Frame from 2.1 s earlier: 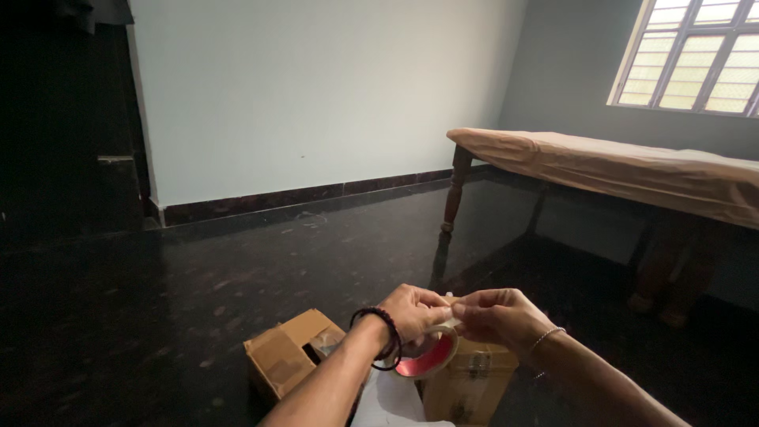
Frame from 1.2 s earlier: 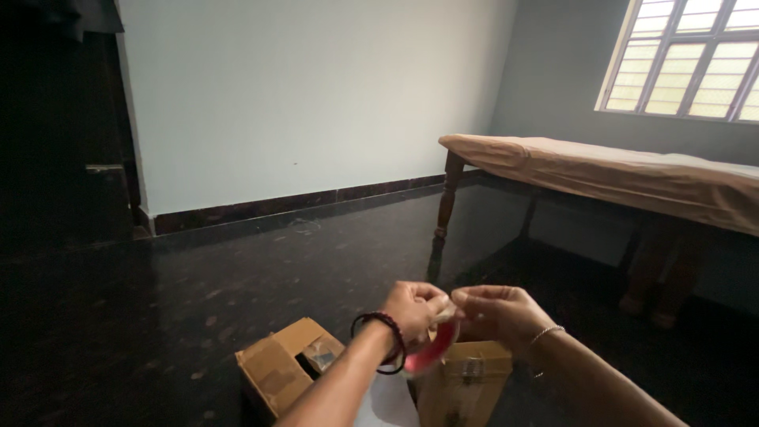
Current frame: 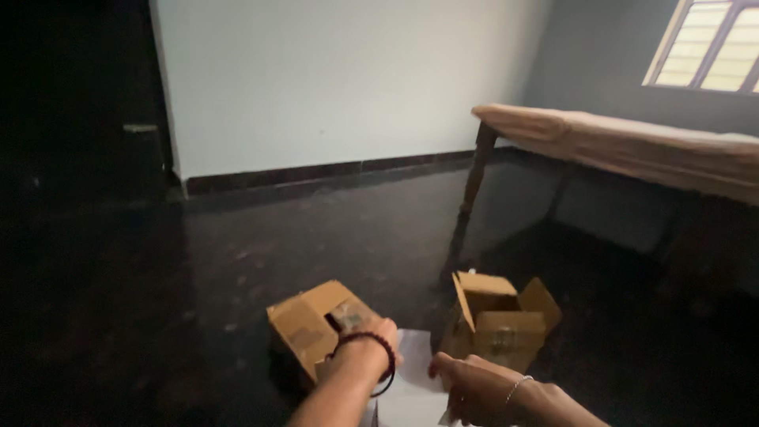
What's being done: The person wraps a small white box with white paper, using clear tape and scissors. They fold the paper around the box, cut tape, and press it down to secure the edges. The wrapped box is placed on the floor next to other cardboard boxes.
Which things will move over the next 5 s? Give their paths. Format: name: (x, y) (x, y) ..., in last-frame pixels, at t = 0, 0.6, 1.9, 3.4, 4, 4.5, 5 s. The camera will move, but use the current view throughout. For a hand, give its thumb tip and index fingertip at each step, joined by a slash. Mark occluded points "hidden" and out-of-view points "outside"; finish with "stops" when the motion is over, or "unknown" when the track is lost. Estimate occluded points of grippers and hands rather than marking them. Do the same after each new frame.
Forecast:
small white printed box: (415, 412) outside outside outside outside outside outside
white lined wrapping paper: (409, 382) (408, 411) (412, 406) (412, 417) (412, 413) (407, 410) (405, 410)
left hand: (403, 348)/(384, 330) outside outside outside/(396, 410) outside/(398, 408) outside/(396, 411) outside/(399, 408)
right hand: (454, 401)/(439, 381) outside outside outside outside outside outside

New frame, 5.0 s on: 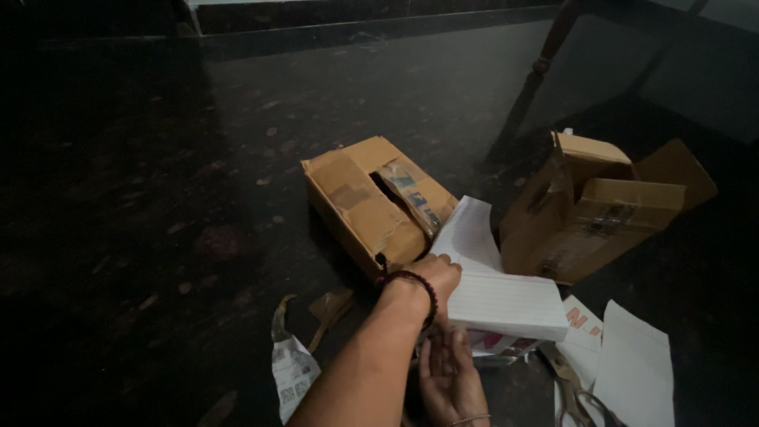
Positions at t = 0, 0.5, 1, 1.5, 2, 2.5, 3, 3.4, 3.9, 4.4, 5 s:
roll of tape with red core: (426, 394) (426, 394) (426, 394) (426, 394) (426, 394) (426, 394) (443, 403) (495, 422) (635, 319) (706, 301) (656, 329)
small white printed box: (498, 316) (502, 311) (505, 312) (510, 313) (512, 312) (514, 318) (554, 346) (736, 426) stops
white lined wrapping paper: (478, 278) (484, 274) (488, 275) (495, 275) (495, 274) (499, 279) (557, 309) (730, 307) stops
left hand: (439, 330)/(453, 273) (441, 322)/(455, 269) (459, 332)/(451, 271) (455, 331)/(448, 272) (453, 336)/(448, 271) (444, 322)/(451, 271) (480, 347)/(483, 315) (514, 325)/(480, 354) (599, 302)/(595, 311) (661, 277)/(618, 313) (652, 281)/(628, 307)
right hand: (461, 337)/(457, 330) (461, 326)/(451, 320) (457, 335)/(455, 332) (455, 337)/(445, 330) (460, 343)/(450, 341) (475, 347)/(467, 350) (461, 402)/(466, 385) (502, 373)/(507, 372) (619, 302)/(596, 268) (679, 285)/(661, 280) (700, 240)/(687, 242)

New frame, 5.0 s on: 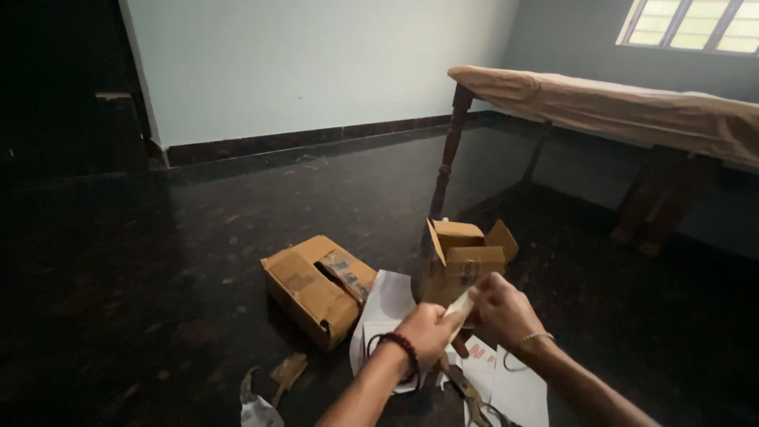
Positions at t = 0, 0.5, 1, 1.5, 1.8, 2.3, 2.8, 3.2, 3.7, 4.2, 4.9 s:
roll of tape with red core: (436, 334) (405, 352) (397, 350) (393, 353) (388, 354) (395, 365) (400, 396) (415, 403) (404, 314) (387, 289) (367, 299)
large metal scissors: (470, 395) (470, 395) (470, 395) (470, 395) (470, 395) (470, 395) (470, 395) (475, 420) (512, 358) (510, 255) (480, 298)
left hand: (458, 315)/(457, 334) (436, 311)/(441, 314) (435, 327)/(439, 332) (436, 332)/(438, 336) (433, 334)/(435, 337) (447, 333)/(439, 314) (430, 335)/(439, 345) (448, 352)/(443, 360) (451, 279)/(446, 279) (412, 236)/(411, 239) (396, 262)/(389, 268)
right hand: (472, 289)/(474, 291) (460, 288)/(462, 296) (459, 303)/(452, 287) (462, 328)/(461, 327) (464, 332)/(461, 331) (446, 311)/(445, 309) (486, 386)/(485, 385) outside (545, 371)/(552, 371) (529, 288)/(537, 298) (506, 312)/(509, 313)

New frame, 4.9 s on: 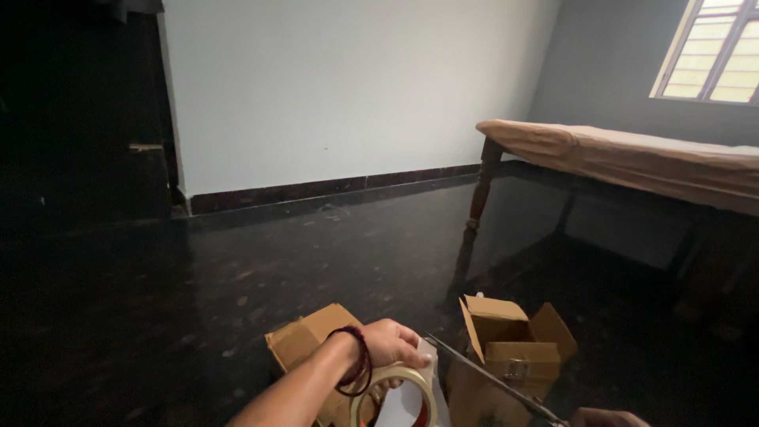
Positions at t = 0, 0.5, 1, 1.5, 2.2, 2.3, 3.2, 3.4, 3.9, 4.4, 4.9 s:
roll of tape with red core: (394, 402) (382, 412) (395, 417) (397, 418) (400, 424) (401, 422) outside outside outside outside outside
large metal scissors: (531, 406) (513, 411) (522, 418) (532, 416) (537, 418) (538, 417) (540, 424) outside outside outside outside
small piece of tape: hidden hidden hidden hidden hidden hidden hidden (441, 366) (450, 364) outside outside
left hand: (429, 362)/(420, 366) (423, 370)/(428, 334) (430, 382)/(443, 363) (435, 382)/(449, 365) (439, 388)/(455, 375) (440, 387)/(456, 372) (435, 403)/(456, 376) (428, 404)/(448, 365) (440, 400)/(456, 359) outside outside
right hand: (563, 422)/(567, 422) outside outside outside/(577, 410) outside outside outside outside outside outside outside

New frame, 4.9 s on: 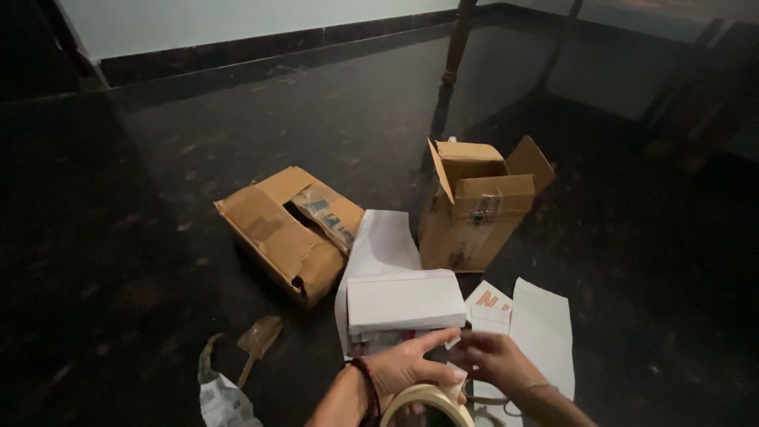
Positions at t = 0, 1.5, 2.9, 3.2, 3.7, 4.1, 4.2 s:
roll of tape with red core: (427, 414) (385, 287) (358, 260) (480, 295) (508, 372) hidden hidden
small white printed box: (406, 311) (404, 314) (398, 283) (398, 283) (398, 283) (407, 304) (398, 293)
white lined wrapping paper: (389, 276) (397, 253) (394, 234) (394, 234) (394, 234) (390, 266) (380, 254)
left hand: (456, 373)/(456, 336) (448, 296)/(442, 292) (391, 239)/(420, 196) (483, 232)/(454, 177) (414, 243)/(418, 248) (362, 283)/(349, 286) (363, 287)/(354, 289)
right hand: (463, 352)/(455, 342) (460, 345)/(437, 333) (509, 283)/(502, 282) (508, 264)/(491, 269) (521, 340)/(515, 348) (509, 299)/(507, 299) (462, 282)/(458, 280)

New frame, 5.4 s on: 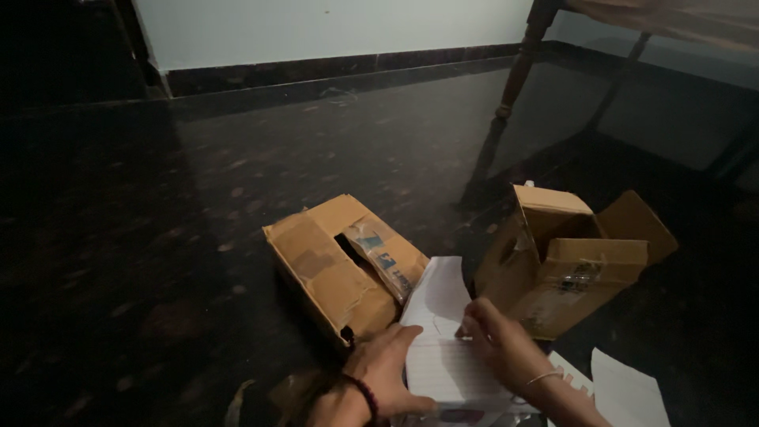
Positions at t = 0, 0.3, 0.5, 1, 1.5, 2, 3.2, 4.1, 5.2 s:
small white printed box: (460, 378) outside outside outside outside outside outside outside (501, 382)
white lined wrapping paper: (444, 336) (432, 375) (430, 398) (437, 426) outside outside outside (448, 409) (488, 335)
left hand: (429, 408)/(413, 330) outside/(430, 353) outside/(444, 409) outside outside/(415, 391) outside/(435, 402) outside/(425, 395) outside/(431, 395) (416, 333)/(387, 327)
right hand: (468, 322)/(470, 325) (485, 361)/(485, 358) (494, 413)/(493, 407) outside outside outside outside/(467, 422) (470, 405)/(472, 393) (543, 366)/(559, 362)

